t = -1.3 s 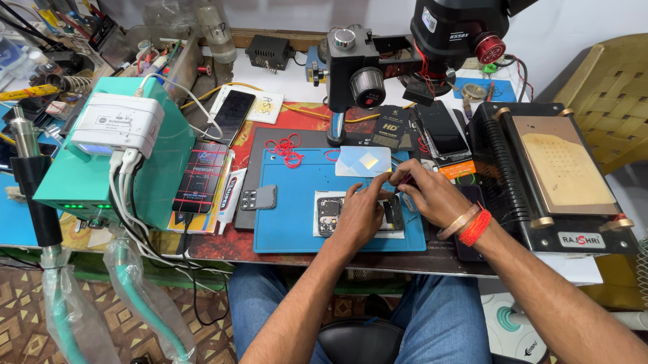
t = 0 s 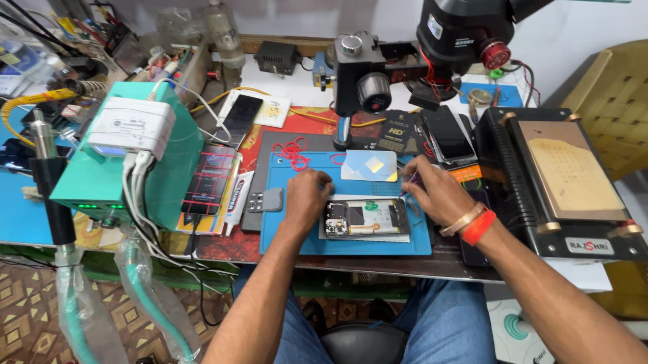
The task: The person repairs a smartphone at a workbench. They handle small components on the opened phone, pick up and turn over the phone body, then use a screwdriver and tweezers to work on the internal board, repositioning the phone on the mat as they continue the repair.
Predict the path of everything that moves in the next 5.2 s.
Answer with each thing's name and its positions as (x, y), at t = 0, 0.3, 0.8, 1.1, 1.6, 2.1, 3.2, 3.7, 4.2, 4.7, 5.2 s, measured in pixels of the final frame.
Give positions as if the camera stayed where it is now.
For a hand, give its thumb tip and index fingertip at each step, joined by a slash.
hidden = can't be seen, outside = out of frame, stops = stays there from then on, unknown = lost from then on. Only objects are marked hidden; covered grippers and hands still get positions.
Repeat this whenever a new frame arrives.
left hand: (331, 187)/(328, 181) (333, 186)/(329, 184) (349, 185)/(345, 182) (377, 191)/(377, 179) (393, 204)/(388, 177) (397, 205)/(395, 177) (387, 214)/(398, 177) (328, 175)/(330, 164) (327, 174)/(323, 172) (327, 176)/(317, 178) (318, 165)/(312, 169)
right hand: (402, 184)/(408, 170) (402, 186)/(406, 171) (403, 183)/(413, 172) (400, 184)/(410, 174) (410, 180)/(418, 164) (418, 182)/(424, 165) (410, 190)/(413, 175) (407, 185)/(411, 171) (407, 186)/(414, 172) (403, 187)/(409, 173) (398, 188)/(400, 173)

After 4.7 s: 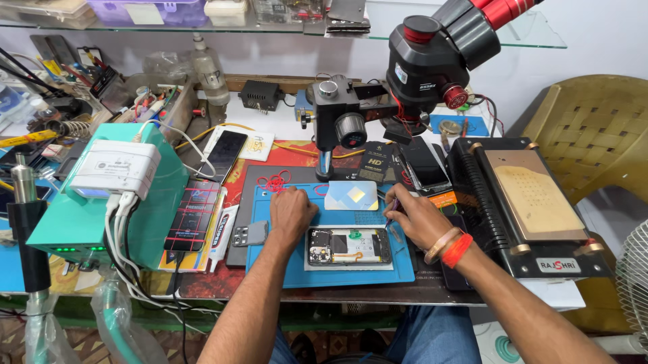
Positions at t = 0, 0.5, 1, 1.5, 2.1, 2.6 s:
left hand: (312, 206)/(302, 207) (303, 195)/(297, 200) (362, 228)/(360, 210) (370, 238)/(367, 218) (371, 238)/(369, 219) (375, 241)/(374, 221)

